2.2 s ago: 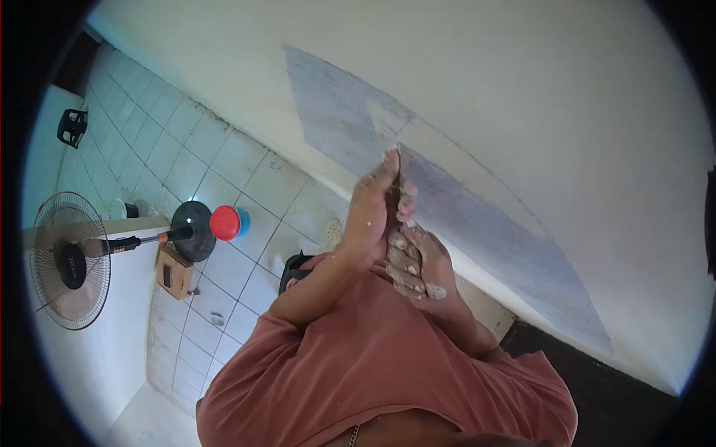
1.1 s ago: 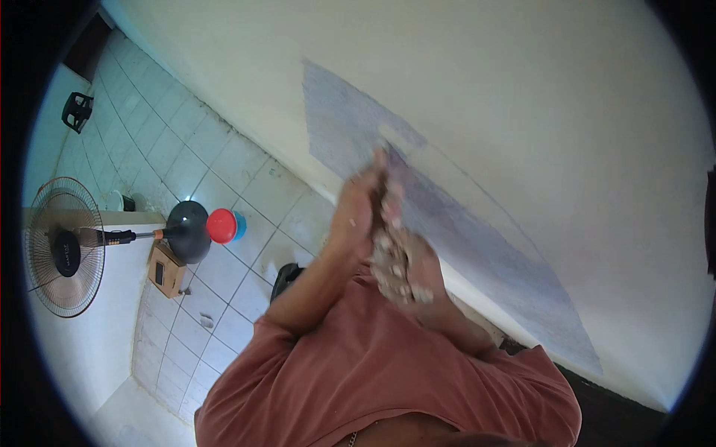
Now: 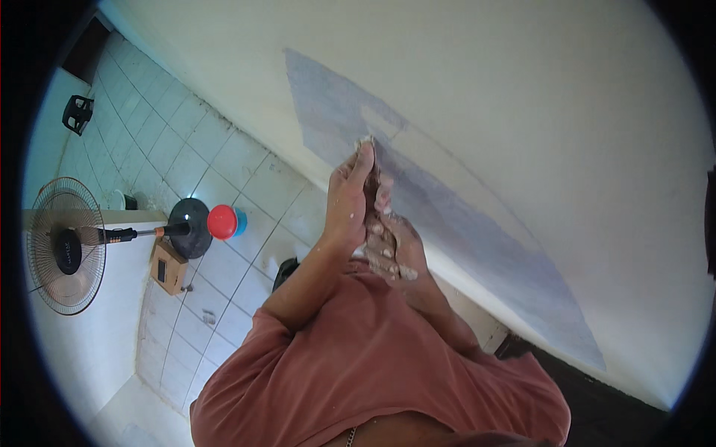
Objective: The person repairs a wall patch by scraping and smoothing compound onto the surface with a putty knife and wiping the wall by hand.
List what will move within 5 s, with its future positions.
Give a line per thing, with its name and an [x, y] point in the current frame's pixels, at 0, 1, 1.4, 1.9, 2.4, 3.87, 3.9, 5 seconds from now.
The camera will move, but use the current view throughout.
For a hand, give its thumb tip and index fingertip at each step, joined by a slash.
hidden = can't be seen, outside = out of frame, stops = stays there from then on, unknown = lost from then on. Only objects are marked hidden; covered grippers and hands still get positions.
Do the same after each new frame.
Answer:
putty knife: [374, 201] [371, 203] [367, 194] [372, 195] [368, 176] [371, 199] [375, 199] [382, 196]
left hand: [370, 153]/[382, 182] [373, 154]/[380, 177] [374, 153]/[378, 173] [378, 151]/[380, 175] [370, 116]/[379, 140] [364, 135]/[377, 167] [366, 139]/[380, 170] [364, 126]/[386, 161]
right hand: [389, 213]/[383, 234] [382, 216]/[376, 240] [378, 211]/[371, 232] [382, 211]/[374, 235] [382, 201]/[373, 228] [384, 203]/[377, 228] [389, 207]/[382, 233] [404, 206]/[391, 234]

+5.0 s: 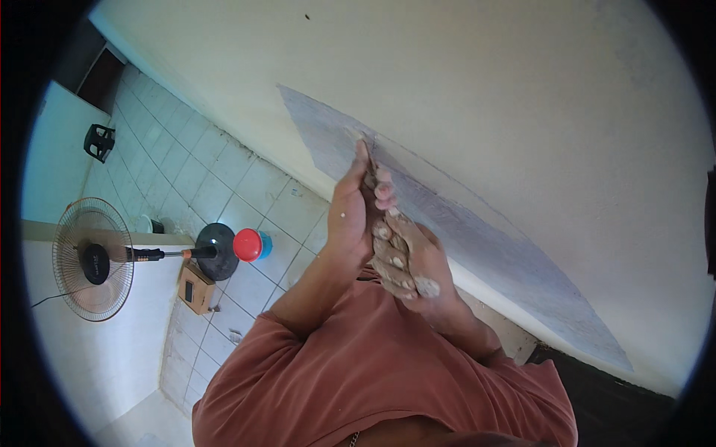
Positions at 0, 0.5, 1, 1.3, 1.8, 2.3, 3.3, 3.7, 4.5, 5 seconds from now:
putty knife: [375, 203] [384, 211] [376, 203] [383, 209] [433, 274] [448, 257] [497, 283] [492, 281] [494, 285] [494, 287]
left hand: [354, 143]/[377, 172] [370, 155]/[386, 181] [358, 145]/[377, 171] [361, 150]/[382, 173] [374, 154]/[332, 126] [367, 177]/[337, 161] [470, 233]/[483, 242] [463, 230]/[480, 243] [471, 239]/[483, 245] [472, 230]/[484, 237]
right hand: [396, 212]/[386, 238] [404, 228]/[390, 252] [396, 205]/[389, 233] [397, 211]/[391, 236] [434, 278]/[429, 290] [455, 272]/[449, 281] [512, 288]/[488, 305] [509, 293]/[485, 292] [510, 299]/[491, 279] [504, 309]/[496, 279]

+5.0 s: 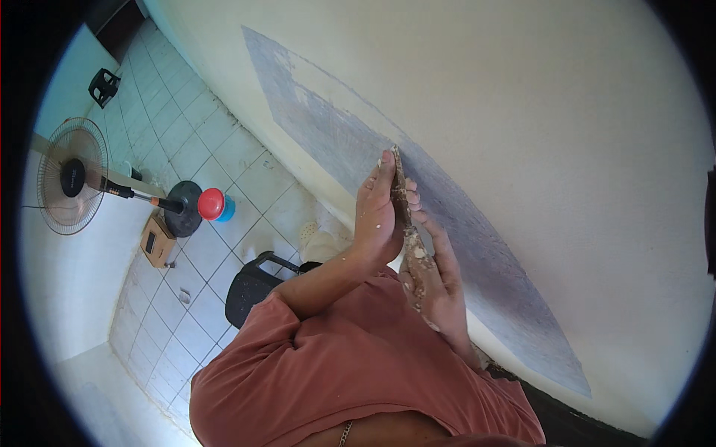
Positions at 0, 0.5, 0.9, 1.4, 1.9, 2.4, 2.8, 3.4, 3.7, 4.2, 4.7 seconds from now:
putty knife: [408, 226] [408, 227] [407, 231] [402, 222] [401, 225] [387, 211] [438, 254] [373, 215] [356, 203] [361, 185] [343, 175]
left hand: [386, 156]/[402, 171] [379, 158]/[400, 180] [385, 162]/[403, 185] [383, 154]/[403, 179] [383, 155]/[402, 191] [366, 145]/[383, 177] [361, 121]/[320, 80] [344, 181]/[365, 178] [333, 166]/[353, 169] [344, 142]/[362, 157] [328, 133]/[343, 153]
right hand: [418, 254]/[412, 219] [415, 254]/[410, 216] [421, 230]/[404, 220] [406, 236]/[391, 215] [403, 234]/[391, 233] [391, 221]/[383, 227] [432, 271]/[429, 232] [377, 225]/[367, 200] [360, 207]/[349, 192] [363, 196]/[360, 172] [347, 182]/[340, 194]

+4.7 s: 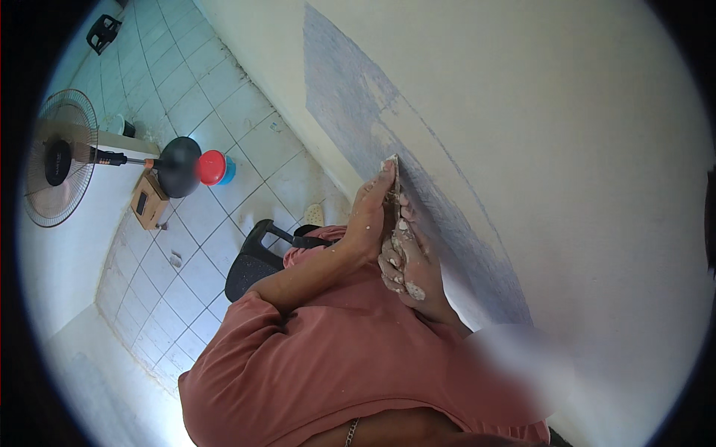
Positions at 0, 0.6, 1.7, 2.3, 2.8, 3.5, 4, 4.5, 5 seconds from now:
putty knife: [397, 215] [384, 200] [371, 197] [366, 183] [366, 178] [366, 187] [371, 192] [371, 196] [372, 187]
left hand: [386, 160]/[399, 187] [377, 149]/[389, 176] [373, 145]/[380, 171] [376, 132]/[377, 155] [375, 134]/[380, 155] [377, 142]/[376, 164] [382, 139]/[381, 160] stops
right hand: [401, 223]/[392, 236] [391, 209]/[379, 221] [377, 199]/[365, 211] [374, 193]/[362, 208] [373, 190]/[359, 193] [371, 196]/[359, 203] [378, 196]/[362, 197] [382, 199]/[364, 205] [381, 191]/[365, 188]

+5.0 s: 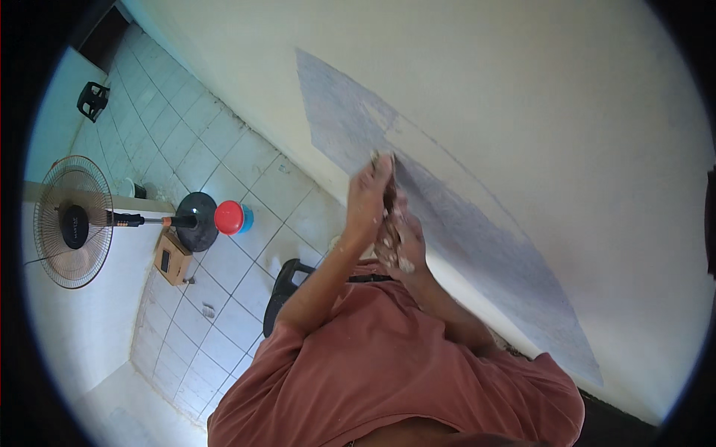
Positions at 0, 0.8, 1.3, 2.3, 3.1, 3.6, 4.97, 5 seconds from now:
putty knife: [388, 208] [390, 214] [396, 223] [389, 211] [391, 205] [401, 211] [375, 182] [369, 172]
left hand: [385, 159]/[392, 179] [387, 158]/[395, 178] [393, 159]/[400, 184] [382, 157]/[394, 184] [379, 148]/[399, 175] [393, 145]/[407, 180] [359, 114]/[382, 147] [351, 106]/[377, 137]
right hand: [397, 211]/[381, 210] [396, 220]/[383, 222] [401, 225]/[388, 230] [400, 210]/[392, 222] [405, 203]/[394, 215] [414, 216]/[409, 235] [389, 193]/[382, 206] [387, 189]/[381, 202]

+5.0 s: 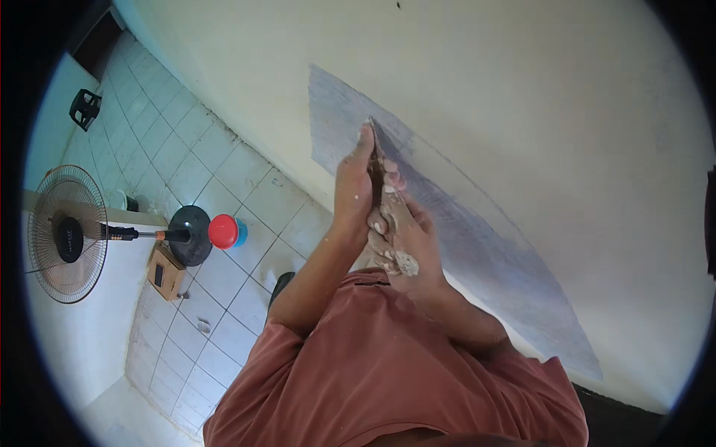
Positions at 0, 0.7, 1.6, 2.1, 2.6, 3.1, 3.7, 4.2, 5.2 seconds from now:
putty knife: [378, 190] [384, 199] [393, 216] [391, 217] [387, 209] [374, 207] [387, 215] [370, 197] [417, 262]
left hand: [361, 127]/[384, 156] [379, 141]/[393, 174] [387, 153]/[398, 184] [392, 155]/[399, 185] [379, 144]/[393, 172] [378, 148]/[387, 179] [383, 144]/[392, 178] [371, 138]/[381, 167] [324, 116]/[289, 94]
right hand: [395, 206]/[389, 219] [400, 202]/[393, 216] [403, 221]/[395, 234] [400, 224]/[393, 236] [404, 220]/[396, 231] [388, 207]/[378, 221] [394, 210]/[383, 229] [387, 201]/[379, 214] [425, 270]/[412, 256]

